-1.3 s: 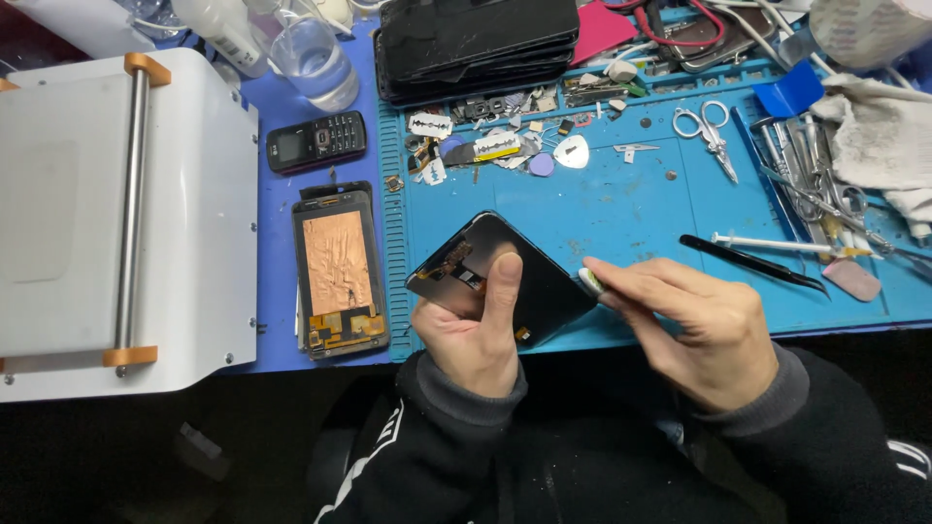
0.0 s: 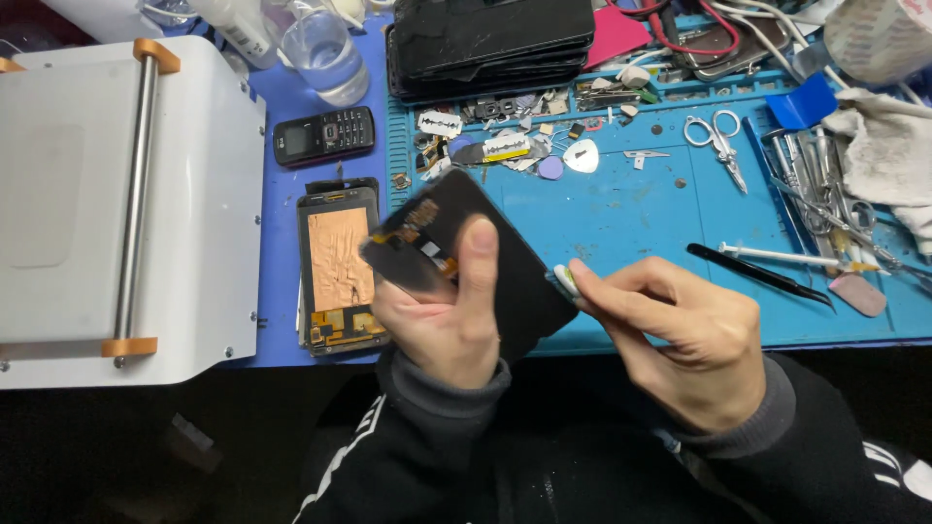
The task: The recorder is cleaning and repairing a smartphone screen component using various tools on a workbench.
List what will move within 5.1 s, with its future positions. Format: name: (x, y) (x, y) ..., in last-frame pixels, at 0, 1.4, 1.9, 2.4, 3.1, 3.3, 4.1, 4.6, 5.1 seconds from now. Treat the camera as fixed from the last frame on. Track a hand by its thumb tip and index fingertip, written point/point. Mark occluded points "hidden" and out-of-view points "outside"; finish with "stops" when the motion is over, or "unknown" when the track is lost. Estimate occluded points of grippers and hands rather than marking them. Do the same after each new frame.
dark phone screen panel with flex cable: (469, 265) (510, 260) (453, 244) (504, 279) (495, 266) (402, 234) (446, 242) (449, 244) (482, 259)
green and white toothbrush: (566, 281) (572, 246) (555, 263) (560, 239) (556, 236) (558, 330) (589, 236) (617, 256) (576, 261)
left hand: (483, 232)/(469, 278) (541, 262)/(529, 257) (486, 232)/(470, 243) (541, 273)/(532, 281) (531, 261)/(519, 251) (418, 211)/(407, 195) (480, 233)/(455, 228) (462, 225)/(442, 213) (514, 247)/(493, 245)
right hand: (592, 311)/(569, 275) (572, 283)/(584, 230) (571, 300)/(557, 256) (579, 276)/(567, 234) (580, 266)/(568, 227) (620, 368)/(559, 328) (626, 284)/(607, 243) (631, 280)/(638, 255) (600, 287)/(595, 260)

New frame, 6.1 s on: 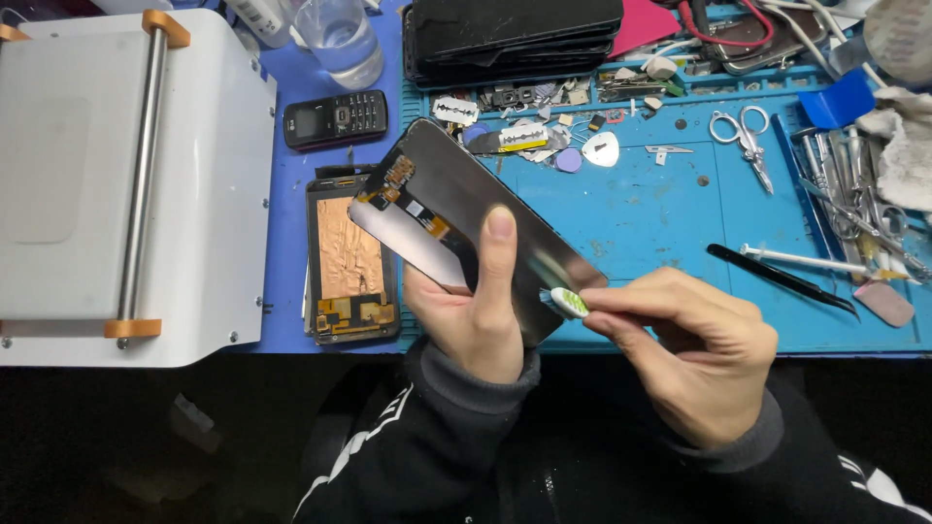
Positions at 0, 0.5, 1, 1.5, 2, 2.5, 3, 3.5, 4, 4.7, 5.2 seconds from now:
dark phone screen panel with flex cable: (475, 237) (639, 279) (613, 344) (623, 352) (590, 342) (579, 330) (575, 328) (577, 319) (568, 314) (556, 275) (549, 277)
green and white toothbrush: (569, 303) (713, 169) (638, 226) (598, 248) (618, 236) (624, 222) (635, 222) (650, 216) (646, 210) (617, 243) (610, 257)
left hand: (500, 223)/(479, 208) (518, 304)/(595, 268) (625, 292)/(632, 271) (631, 297)/(628, 296) (603, 289)/(610, 285) (590, 273)/(594, 273) (588, 274)/(592, 270) (591, 265)/(595, 259) (582, 260)/(585, 242) (532, 219)/(523, 218) (537, 221)/(516, 213)
right hand: (590, 325)/(593, 296) (740, 194)/(754, 178) (674, 245)/(667, 207) (664, 263)/(622, 245) (689, 253)/(646, 230) (685, 241)/(654, 217) (700, 242)/(663, 218) (705, 233)/(678, 212) (707, 222)/(672, 201) (626, 284)/(634, 235) (624, 300)/(635, 253)

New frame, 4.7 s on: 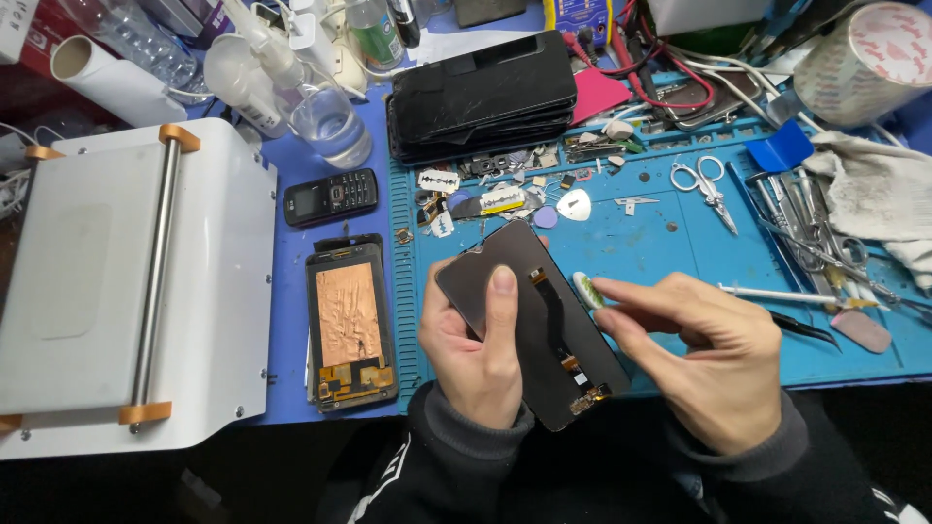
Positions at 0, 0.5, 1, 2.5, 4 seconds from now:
dark phone screen panel with flex cable: (532, 326) (527, 328) (506, 324) (517, 350) (564, 345)
green and white toothbrush: (588, 291) (583, 305) (573, 316) (756, 191) (760, 262)
black tweezers: (789, 323) (789, 323) (789, 323) (789, 323) (788, 302)
left hand: (505, 278)/(498, 277) (510, 279)/(492, 273) (485, 272)/(471, 274) (482, 307)/(466, 284) (548, 391)/(506, 326)
right hand: (599, 329)/(599, 284) (598, 344)/(599, 301) (594, 352)/(587, 309) (762, 228)/(787, 194) (831, 344)/(798, 313)

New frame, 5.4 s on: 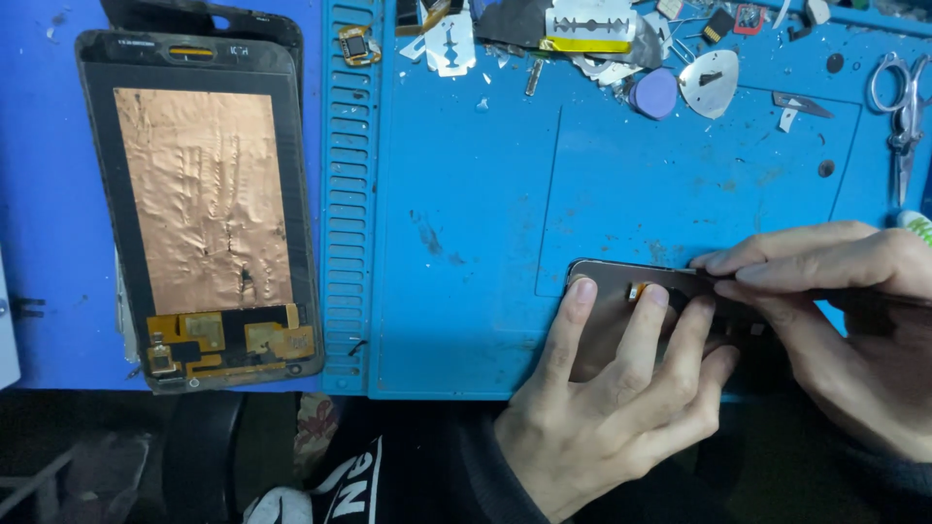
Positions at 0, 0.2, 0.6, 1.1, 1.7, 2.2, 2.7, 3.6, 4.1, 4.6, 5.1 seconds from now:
black tweezers: (845, 297) (839, 299) (829, 289) (809, 278) (813, 270) (787, 267) (769, 259) (778, 250) (782, 262) (781, 269) (756, 255)
left hand: (686, 360)/(713, 349) (676, 356)/(713, 348) (672, 355)/(702, 352) (682, 361)/(711, 349) (676, 362)/(710, 346) (677, 361)/(695, 358) (675, 370)/(687, 369) (670, 367)/(694, 360) (667, 362)/(702, 351) (666, 366)/(696, 354) (672, 377)/(695, 360)
right hand: (748, 297)/(778, 262) (742, 307)/(762, 271) (727, 301)/(746, 272) (710, 293)/(723, 260) (712, 273)/(741, 254) (674, 284)/(688, 265) (654, 278)/(667, 258) (667, 268)/(688, 247) (683, 275)/(700, 262) (685, 285)/(693, 261) (653, 286)/(661, 265)

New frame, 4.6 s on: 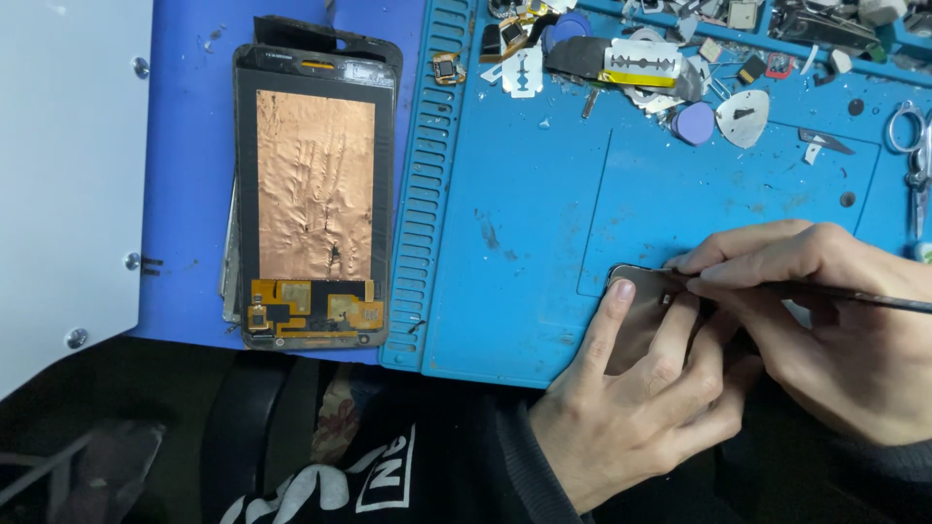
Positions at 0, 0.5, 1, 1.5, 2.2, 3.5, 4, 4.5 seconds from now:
dark phone screen panel with flex cable: (705, 329) (710, 334) (713, 341) (710, 349) (703, 347) (742, 346) (755, 343) (741, 333)
black tweezers: (815, 291) (795, 275) (858, 290) (902, 315) outside outside outside outside
left hand: (698, 374)/(730, 363) (704, 385)/(729, 369) (708, 381)/(746, 367) (717, 383)/(764, 368) (710, 387)/(772, 373) (767, 429)/(804, 316) (767, 386)/(790, 285) (757, 402)/(755, 285)
right hand: (723, 299)/(734, 276) (694, 296)/(705, 275) (755, 308)/(769, 297) (796, 322)/(827, 312) (858, 342)/(875, 326) outside (908, 361)/outside (887, 339)/outside

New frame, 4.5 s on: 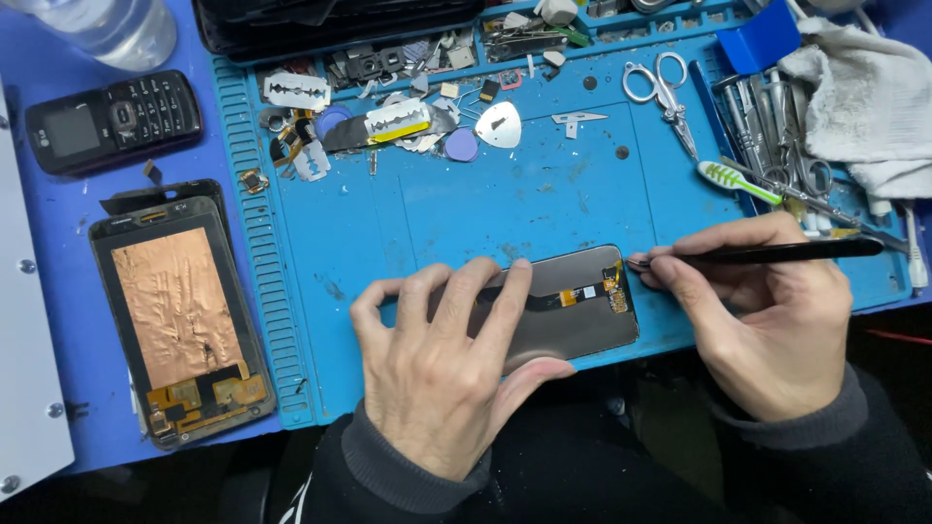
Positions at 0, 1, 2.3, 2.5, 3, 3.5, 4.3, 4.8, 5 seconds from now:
dark phone screen panel with flex cable: (532, 310) (518, 296) (506, 300) (509, 300) (508, 301) (501, 298) (515, 288) (517, 321) (527, 282)
black tweezers: (765, 253) (736, 265) (715, 214) (709, 209) (693, 208) (775, 196) (707, 272) hidden hidden
left hand: (571, 361)/(522, 269) (615, 312)/(587, 236) (599, 309)/(581, 255) (599, 309)/(581, 258) (598, 310)/(580, 256) (596, 314)/(573, 247) (548, 352)/(457, 257) (518, 353)/(464, 263) (534, 416)/(311, 278)
right hand: (660, 268)/(694, 249) (636, 263)/(666, 245) (642, 246)/(648, 231) (641, 245)/(645, 230) (630, 248)/(630, 231) (716, 216)/(734, 173) (735, 267)/(758, 233) (560, 288)/(542, 258) (612, 249)/(594, 231)

